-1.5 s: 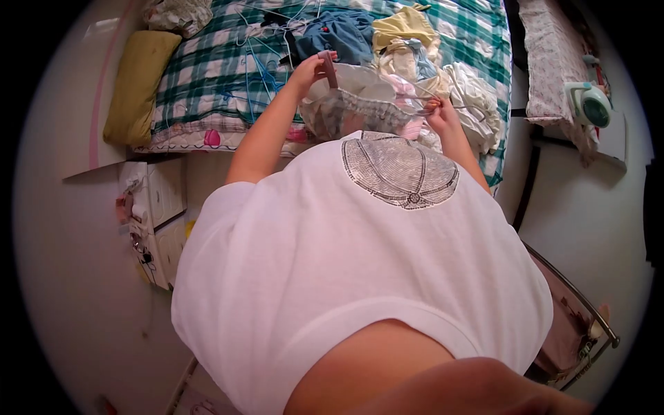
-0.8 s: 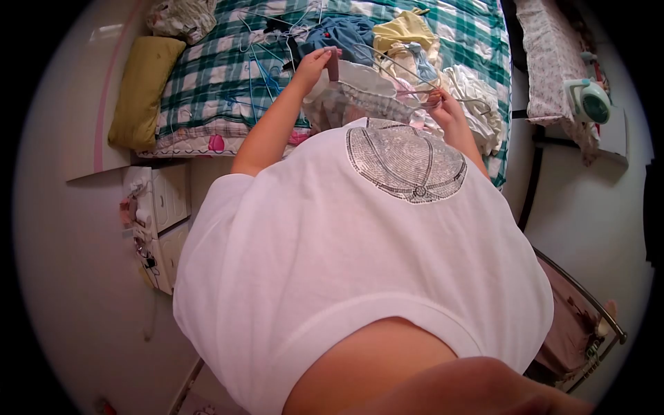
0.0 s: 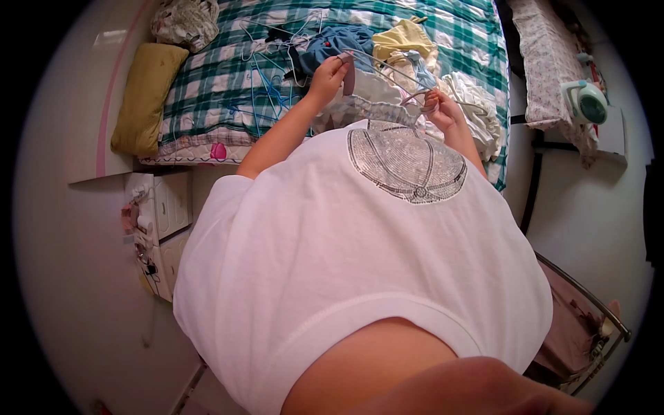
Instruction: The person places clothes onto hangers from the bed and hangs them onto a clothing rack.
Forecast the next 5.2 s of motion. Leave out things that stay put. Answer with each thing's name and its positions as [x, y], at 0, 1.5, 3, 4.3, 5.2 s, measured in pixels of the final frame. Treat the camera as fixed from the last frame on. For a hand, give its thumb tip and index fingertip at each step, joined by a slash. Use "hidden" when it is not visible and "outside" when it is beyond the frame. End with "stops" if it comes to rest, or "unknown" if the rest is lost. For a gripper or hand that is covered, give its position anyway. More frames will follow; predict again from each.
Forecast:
white wire hanger: [407, 77] [388, 66] [393, 57] [385, 60] [393, 63]
left hand: [347, 65]/[352, 65] [340, 51]/[338, 50] [316, 62]/[312, 66] [316, 62]/[313, 67] [322, 60]/[318, 65]
right hand: [432, 88]/[435, 91] [433, 72]/[422, 73] [464, 94]/[463, 87] [467, 90]/[465, 82] [459, 93]/[456, 89]

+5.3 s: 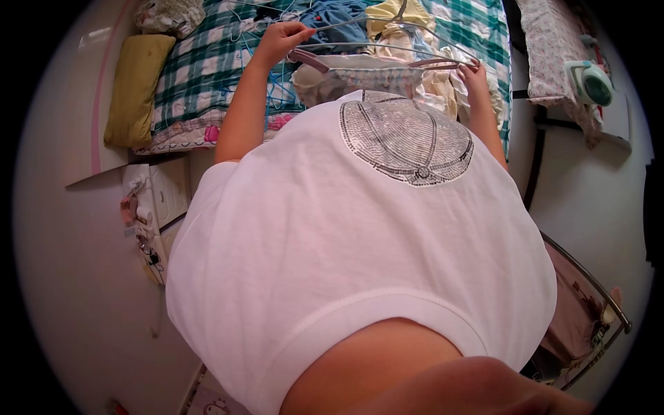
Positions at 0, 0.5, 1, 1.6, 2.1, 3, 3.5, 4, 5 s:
pastel patterned camisole with pink straps: [363, 78] [361, 78] [361, 77] [353, 67] [353, 71] [354, 96] [391, 131] [455, 294] [439, 353]
white wire hanger: [388, 33] [397, 37] [398, 30] [425, 30] [428, 32] [417, 55] [518, 174] [498, 354] [457, 390]
left hand: [313, 33]/[309, 37] [330, 27]/[319, 25] [341, 58]/[339, 52] [330, 49]/[331, 43] [329, 43]/[336, 46] [331, 64]/[328, 50] [360, 63]/[363, 62] [481, 253]/[486, 256] [466, 322]/[465, 317]
right hand: [461, 62]/[467, 59] [431, 46]/[433, 52] [448, 34]/[449, 48] [470, 45]/[468, 63] [469, 48]/[468, 65] [455, 81]/[453, 92] [527, 227]/[516, 225] [484, 373]/[476, 368] [438, 407]/[433, 402]

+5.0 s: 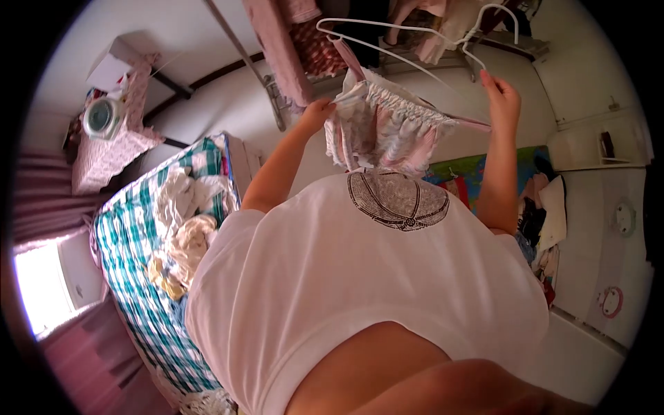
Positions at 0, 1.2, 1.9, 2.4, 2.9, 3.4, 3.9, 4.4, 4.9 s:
pastel patterned camisole with pink straps: [386, 127] [470, 49] [497, 36] [487, 20] [505, 8] outside hidden hidden hidden
white wire hanger: [431, 50] [485, 9] [513, 12] outside outside outside outside outside outside
left hand: [334, 105]/[332, 108] [439, 3]/[436, 7] [489, 15]/[489, 19] [511, 6]/[512, 6] outside outside outside outside outside
right hand: [483, 71]/[482, 81] [507, 14]/[511, 21] [501, 1]/[501, 0] outside outside outside outside outside outside

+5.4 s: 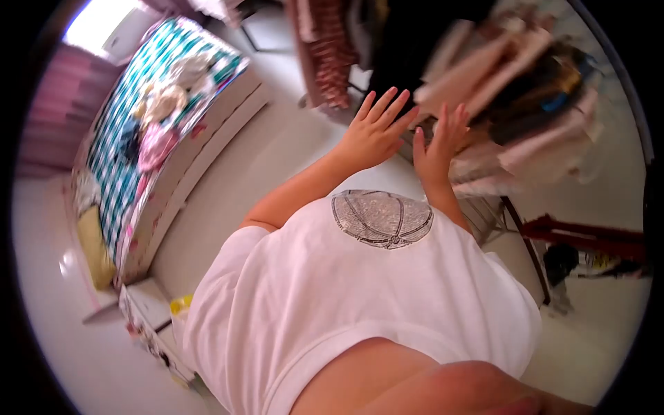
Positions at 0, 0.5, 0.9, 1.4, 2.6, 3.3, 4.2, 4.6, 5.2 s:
cream patterned garment: [166, 102] [166, 102] [166, 102] [166, 102] [166, 102] [166, 103] [106, 113] [98, 130] [103, 128]
right hand: [419, 129]/[446, 104] [230, 161]/[212, 131] [183, 143]/[167, 123] [151, 115]/[143, 105] [152, 108]/[149, 99] [164, 96]/[166, 96] [95, 109]/[93, 111] [104, 118]/[101, 114] [100, 106]/[100, 111]

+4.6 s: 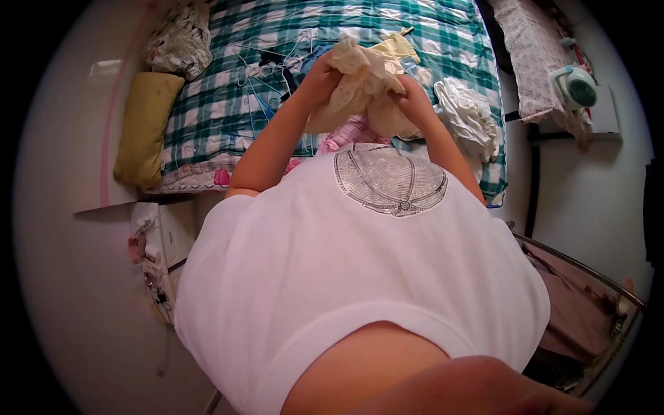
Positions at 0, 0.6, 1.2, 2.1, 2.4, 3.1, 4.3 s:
cream patterned garment: [358, 88] [367, 95] [386, 105] [338, 121] [346, 123] [363, 134] [354, 129]
left hand: [351, 67]/[359, 57] [317, 61]/[337, 63] [361, 97]/[363, 87] [364, 95]/[355, 97] [325, 98]/[318, 101] [316, 120]/[322, 115] [322, 138]/[314, 138]
right hand: [393, 91]/[392, 71] [416, 67]/[400, 67] [411, 73]/[397, 71] [363, 124]/[356, 105] [394, 118]/[391, 113] [402, 116]/[410, 121] [386, 132]/[387, 138]

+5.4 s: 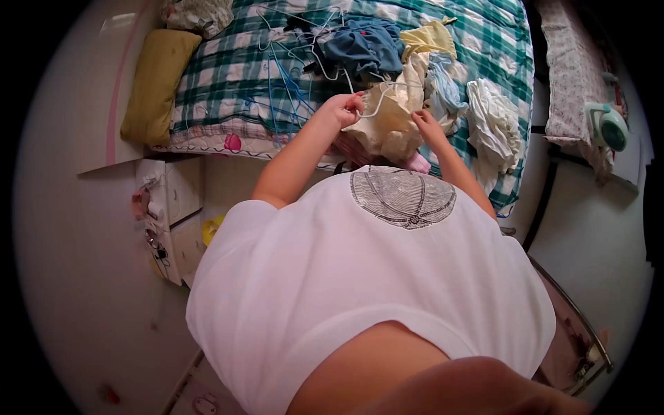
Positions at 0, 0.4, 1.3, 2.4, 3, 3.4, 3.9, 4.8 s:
cream patterned garment: [389, 127] [380, 121] [404, 131] [427, 143] [418, 143] [400, 120] [398, 123] [411, 106]
white wire hanger: [368, 99] [378, 104] [403, 104] [433, 135] [447, 131] [463, 147] [476, 129] [450, 84]
left hand: [356, 95]/[362, 92] [375, 113]/[379, 116] [382, 98]/[379, 71] [424, 130]/[432, 131] [433, 125]/[425, 129] [403, 86]/[406, 91] [411, 101]/[412, 94] [442, 82]/[438, 77]
right hand: [411, 114]/[411, 114] [389, 98]/[387, 105] [443, 130]/[435, 129] [470, 144]/[470, 141] [440, 122]/[442, 118] [495, 120]/[489, 127] [509, 113]/[501, 126] [466, 83]/[464, 86]

